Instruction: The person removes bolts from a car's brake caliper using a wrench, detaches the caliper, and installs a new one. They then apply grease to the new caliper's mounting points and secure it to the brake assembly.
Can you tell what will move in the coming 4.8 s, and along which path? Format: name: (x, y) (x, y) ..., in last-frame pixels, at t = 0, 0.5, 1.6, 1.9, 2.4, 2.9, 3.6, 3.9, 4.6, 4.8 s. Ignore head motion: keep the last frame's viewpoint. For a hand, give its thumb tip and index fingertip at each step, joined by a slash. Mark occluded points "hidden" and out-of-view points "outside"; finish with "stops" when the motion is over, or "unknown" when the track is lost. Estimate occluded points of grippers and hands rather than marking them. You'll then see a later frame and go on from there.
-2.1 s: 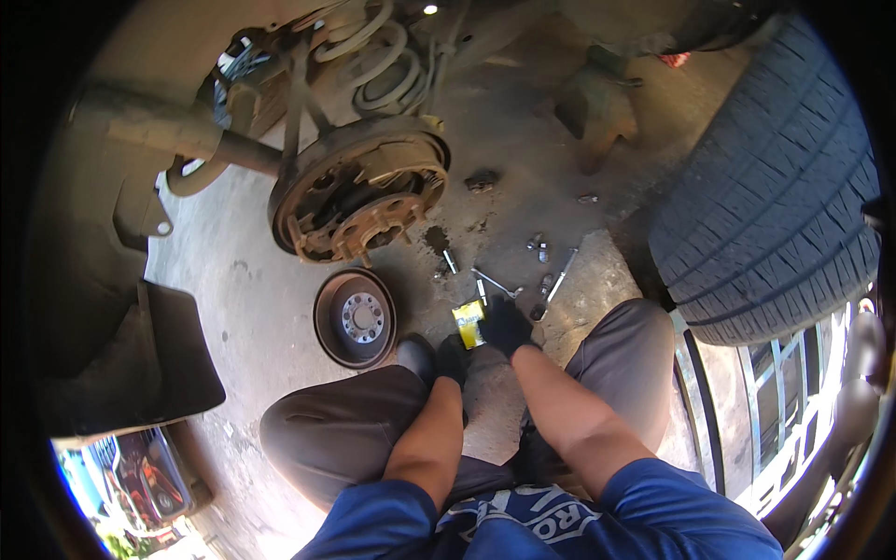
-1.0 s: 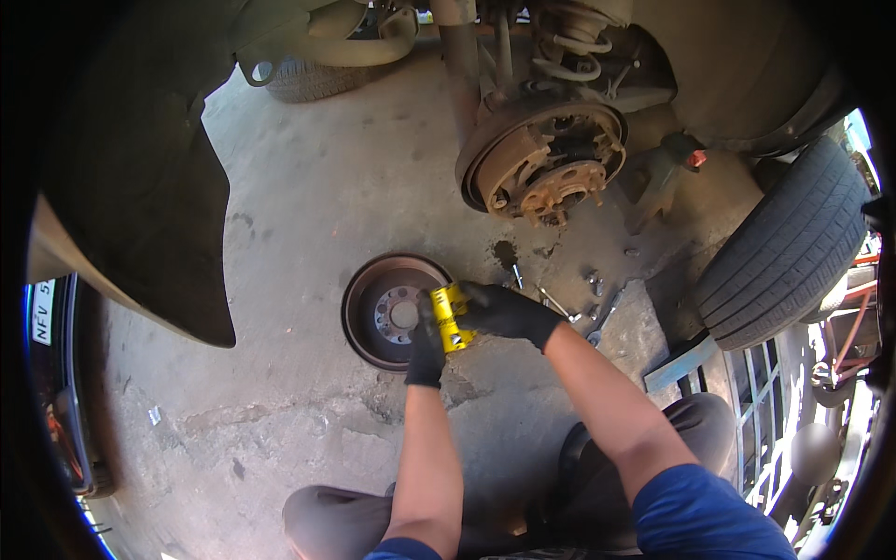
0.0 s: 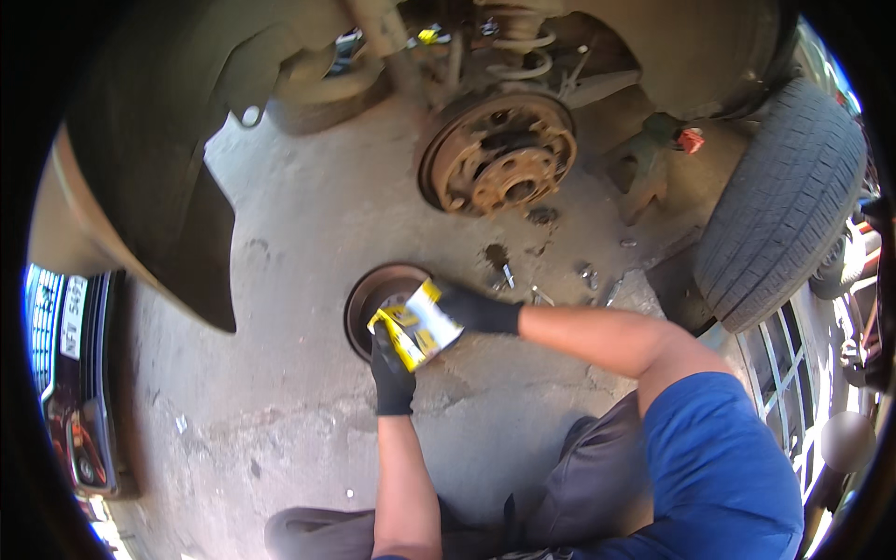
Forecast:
yellow cardboard parts box: (414, 328) (386, 333) (430, 352) (459, 400) stops
clear plastic bag: hidden hidden (453, 292) (452, 308) (423, 307) (392, 308) (418, 324) (414, 304) (405, 330) (414, 324)
new silver brake wheel cylinder: hidden hidden (457, 291) (452, 311) (421, 308) hidden hidden hidden hidden hidden
left hand: (391, 326)/(392, 310) (344, 327)/(369, 306) (398, 335)/(408, 330) (418, 317)/(420, 298) (395, 307)/(397, 304) (371, 307)/(390, 316) (414, 334)/(406, 330) (422, 346)/(413, 336) (400, 347)/(395, 340) (412, 341)/(406, 331)
right hand: (427, 311)/(410, 297) (416, 343)/(399, 326) (455, 279)/(456, 281) (446, 280)/(442, 286) (431, 311)/(416, 288) (399, 329)/(397, 320) (425, 335)/(430, 320) (422, 309)/(425, 301) (416, 323)/(406, 308) (428, 320)/(421, 309)

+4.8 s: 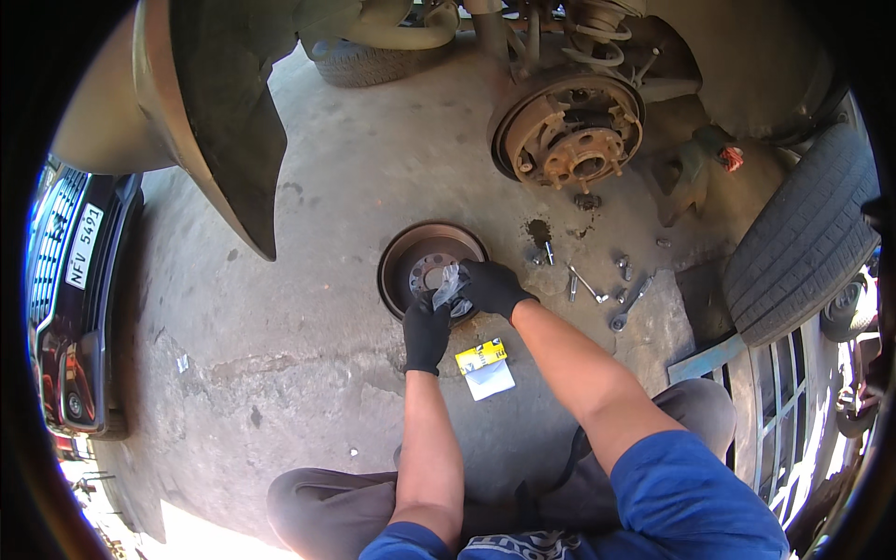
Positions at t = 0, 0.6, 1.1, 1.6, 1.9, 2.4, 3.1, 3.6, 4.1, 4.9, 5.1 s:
clear plastic bag: (448, 286) (384, 264) (403, 267) (351, 312) (339, 316) stops
new silver brake wheel cylinder: hidden (394, 281) (405, 279) (410, 270) (399, 296) (408, 302) (387, 302) (438, 307) (487, 317) (506, 326) (499, 330)
chrome deep socket: (573, 286) (573, 286) (573, 286) (573, 286) (573, 286) (573, 286) (573, 286) (568, 291) (525, 313) (532, 317) (516, 314)
small yellow plastic plug: hidden hidden hidden hidden hidden hidden (386, 289) (441, 299) hidden hidden hidden
left hand: (448, 300)/(442, 290) (366, 283)/(386, 264) (385, 289)/(398, 287) (345, 302)/(337, 307) (379, 278)/(382, 277) (389, 286)/(393, 291) (364, 278)/(382, 278) (420, 279)/(438, 284) (484, 290)/(484, 298) (519, 317)/(519, 310) (501, 306)/(502, 307)
right hand: (465, 283)/(459, 271) (409, 284)/(406, 266) (407, 297)/(415, 283) (420, 288)/(421, 262) (408, 285)/(414, 276) (409, 286)/(408, 287) (586, 254)/(584, 247) (583, 304)/(574, 295) (537, 320)/(533, 306) (541, 330)/(535, 307) (614, 321)/(611, 306)

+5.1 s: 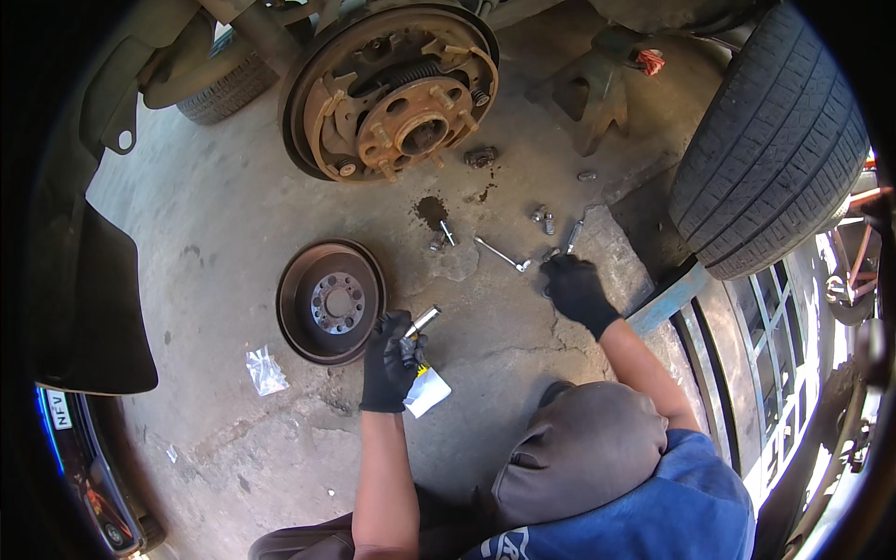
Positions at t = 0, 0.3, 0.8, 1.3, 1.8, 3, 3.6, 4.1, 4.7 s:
new silver brake wheel cylinder: (409, 346) (408, 340) (396, 332) (381, 325) (426, 356) (399, 340) stops
chrome deep socket: (423, 321) (423, 311) (426, 311) (434, 320) (438, 343) (484, 315) stops
chrome ratchet handle: (571, 244) (564, 273) (500, 340) (482, 339) (462, 320) (528, 311) stops
left hand: (402, 319)/(405, 319) (400, 312)/(402, 313) (394, 308)/(391, 311) (396, 310)/(385, 312) (418, 324)/(430, 332) (387, 316)/(380, 311) (378, 315)/(383, 316) (379, 315)/(387, 316) (380, 323)/(376, 308)
right hand: (547, 286)/(539, 270) (561, 290)/(549, 284) (481, 280)/(477, 332) (468, 288)/(453, 329) (441, 346)/(445, 315) (415, 337)/(422, 349) (412, 337)/(416, 354) (407, 341)/(413, 348) (408, 344)/(409, 333)

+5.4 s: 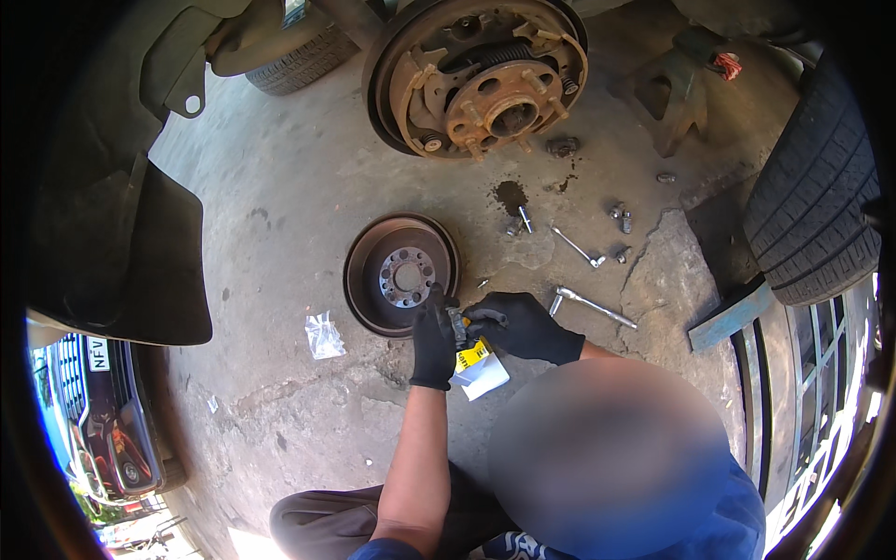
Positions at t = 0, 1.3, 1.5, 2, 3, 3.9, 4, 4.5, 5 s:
new silver brake wheel cylinder: (456, 325) (460, 328) (461, 321) (460, 321) (462, 322) (470, 319) (469, 323) (466, 313) (463, 303)
small chrome wrench: (574, 245) (497, 317) (491, 317) (485, 318) (488, 319) hidden hidden hidden hidden
small yellow plastic plug: (465, 322) (462, 317) (461, 310) (462, 310) (466, 313) hidden hidden hidden (533, 247)
left hand: (443, 303)/(447, 293) (455, 306)/(453, 294) (473, 314)/(454, 287) (463, 308)/(455, 284) (452, 312)/(453, 280) (468, 300)/(459, 306) (462, 299)/(455, 306) (470, 299)/(458, 301) (431, 280)/(451, 279)
right hand: (474, 333)/(466, 313) (511, 308)/(503, 295) (496, 334)/(483, 310) (496, 326)/(484, 307) (499, 332)/(486, 310) (481, 334)/(475, 306) (480, 330)/(474, 312) (483, 319)/(488, 315) (496, 316)/(496, 283)

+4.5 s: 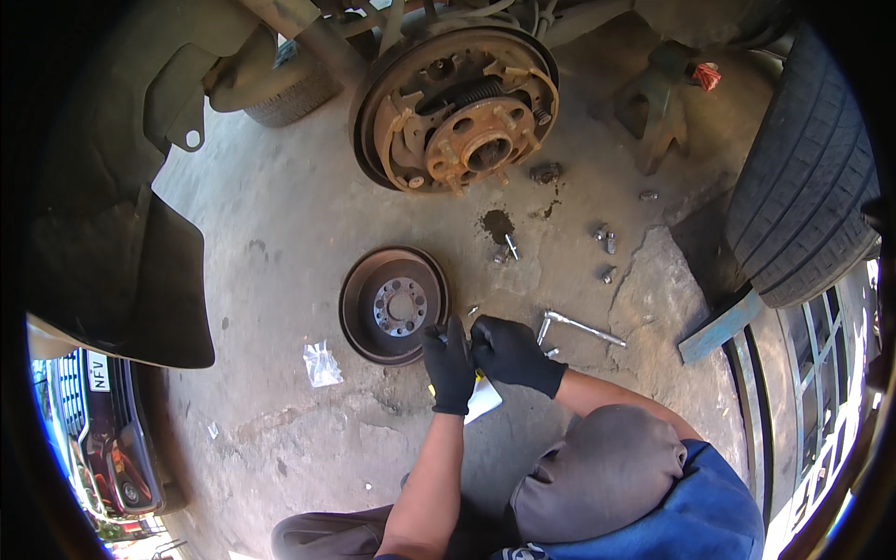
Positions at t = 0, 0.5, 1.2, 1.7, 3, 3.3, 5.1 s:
new silver brake wheel cylinder: (457, 340) (453, 330) (504, 287) (491, 170) (470, 230) (500, 235) (442, 264)
small chrome wrench: hidden hidden (545, 334) (545, 334) (545, 334) (545, 334) (522, 274)
left hand: (460, 325)/(449, 329) (422, 309)/(440, 307) (495, 317)/(478, 282) (450, 208)/(453, 202) (504, 254)/(449, 187) (471, 293)/(423, 236) (450, 284)/(444, 253)
right hand: (473, 345)/(478, 340) (485, 341)/(484, 309) (519, 294)/(517, 244) (487, 222)/(512, 128) (520, 251)/(472, 184) (520, 266)/(480, 185) (537, 304)/(534, 300)

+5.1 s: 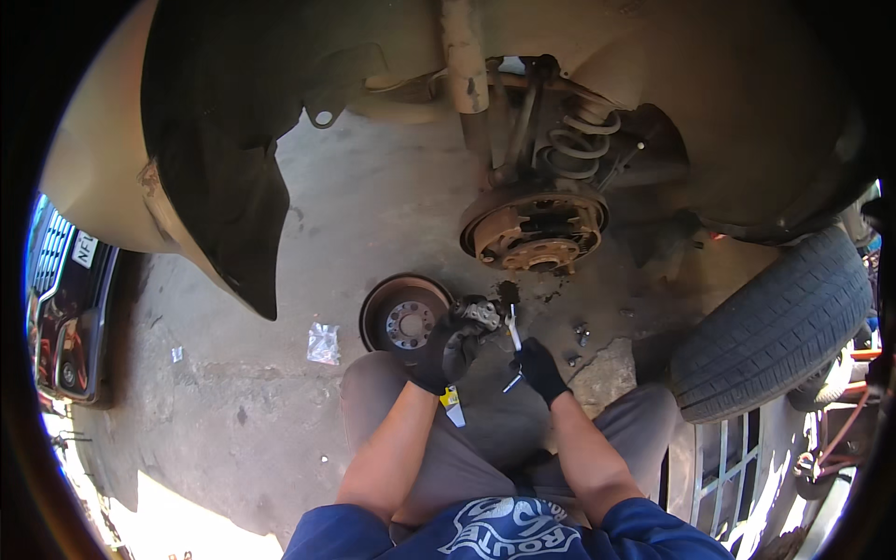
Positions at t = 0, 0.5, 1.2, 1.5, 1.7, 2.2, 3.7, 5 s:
new silver brake wheel cylinder: (482, 314) (547, 326) (547, 338) (552, 336) (554, 335) (539, 305) (537, 238) (541, 234)
small chrome wrench: (514, 333) (569, 311) (564, 327) (570, 329) (570, 331) (593, 278) (581, 271) (586, 251)
left hand: (482, 329)/(485, 307) (545, 340)/(550, 319) (548, 348)/(553, 331) (552, 348)/(554, 327) (550, 345)/(550, 322) (552, 313)/(551, 298) (519, 240)/(534, 236) (525, 235)/(539, 233)
right hand: (517, 359)/(515, 355) (605, 319)/(597, 302) (603, 334)/(601, 326) (612, 337)/(608, 328) (608, 341)/(606, 329) (610, 306)/(613, 290) (587, 290)/(588, 283) (594, 269)/(598, 252)

